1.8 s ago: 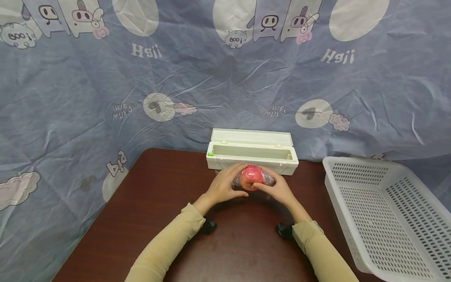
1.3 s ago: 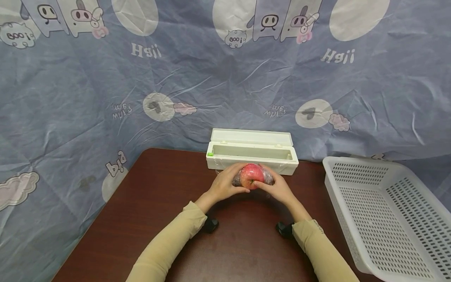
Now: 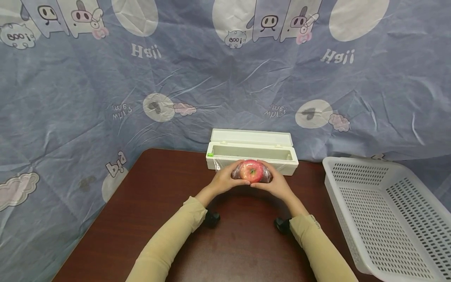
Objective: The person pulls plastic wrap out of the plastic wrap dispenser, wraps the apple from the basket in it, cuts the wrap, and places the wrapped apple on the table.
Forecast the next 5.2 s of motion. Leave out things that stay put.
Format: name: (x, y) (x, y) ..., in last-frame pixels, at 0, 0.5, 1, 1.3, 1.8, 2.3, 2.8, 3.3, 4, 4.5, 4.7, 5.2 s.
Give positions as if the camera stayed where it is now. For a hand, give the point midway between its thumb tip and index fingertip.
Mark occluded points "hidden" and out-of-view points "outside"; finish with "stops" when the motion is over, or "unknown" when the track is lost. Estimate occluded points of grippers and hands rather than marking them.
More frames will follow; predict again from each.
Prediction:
red apple: (252, 172) (252, 174) (253, 177) (254, 179) (253, 178) (252, 180) stops
clear plastic wrap sheet: (252, 171) (252, 174) (253, 175) (254, 177) (253, 176) (252, 176) (251, 177) (251, 177) (251, 178) (250, 179) (249, 180) (241, 182)
left hand: (253, 172) (254, 175) (253, 178) (252, 178) (252, 178) (252, 178) (251, 179) (251, 179) (251, 179) (247, 178) (243, 175) (234, 167)
right hand: (259, 173) (259, 176) (261, 179) (260, 181) (261, 181) (260, 181) (260, 181) (259, 181) (260, 181) (261, 177) (261, 175) (256, 163)

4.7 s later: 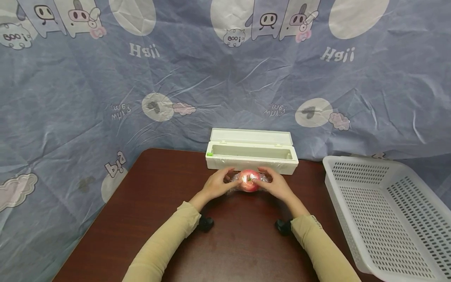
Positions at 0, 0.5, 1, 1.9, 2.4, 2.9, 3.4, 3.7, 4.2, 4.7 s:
clear plastic wrap sheet: (248, 179) (237, 181) stops
left hand: (243, 174) (233, 166) (220, 159) (217, 156) stops
right hand: (260, 174) (255, 163) (244, 157) (232, 152) (225, 151) (223, 151) (220, 154) stops

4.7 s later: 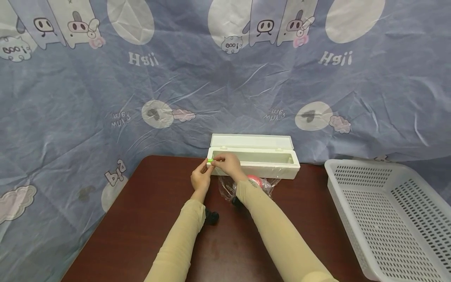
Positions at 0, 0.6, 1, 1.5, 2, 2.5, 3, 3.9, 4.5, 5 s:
green slide cutter: (210, 161) (210, 161) (210, 160) (211, 161) (214, 160) (215, 161) (216, 161) stops

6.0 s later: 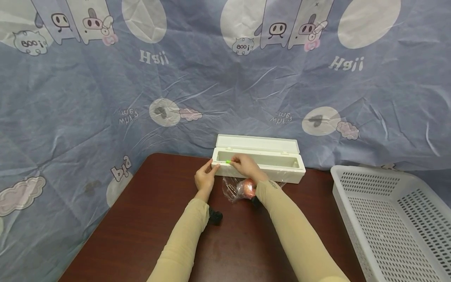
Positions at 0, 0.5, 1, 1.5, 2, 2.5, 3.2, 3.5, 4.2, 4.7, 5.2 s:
green slide cutter: (228, 162) (228, 163) (228, 162) (228, 161) (228, 162) (229, 162) (230, 162) (234, 162) (243, 163) (251, 164) (256, 164)
right hand: (235, 163) (235, 163) (234, 163) (234, 162) (234, 162) (234, 163) (236, 163) (240, 163) (250, 164) (258, 165) (262, 165)

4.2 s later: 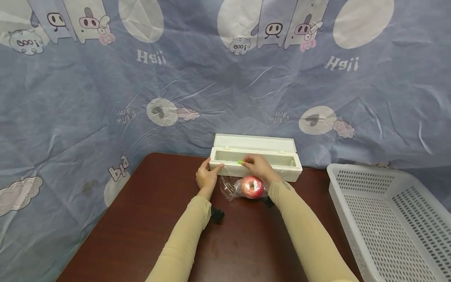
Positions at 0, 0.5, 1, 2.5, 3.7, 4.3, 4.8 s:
green slide cutter: (240, 162) (249, 163) (253, 163) (265, 164) (277, 165) (279, 165) (284, 166)
right hand: (247, 164) (255, 164) (260, 164) (273, 165) (284, 166) (286, 166) (291, 166)

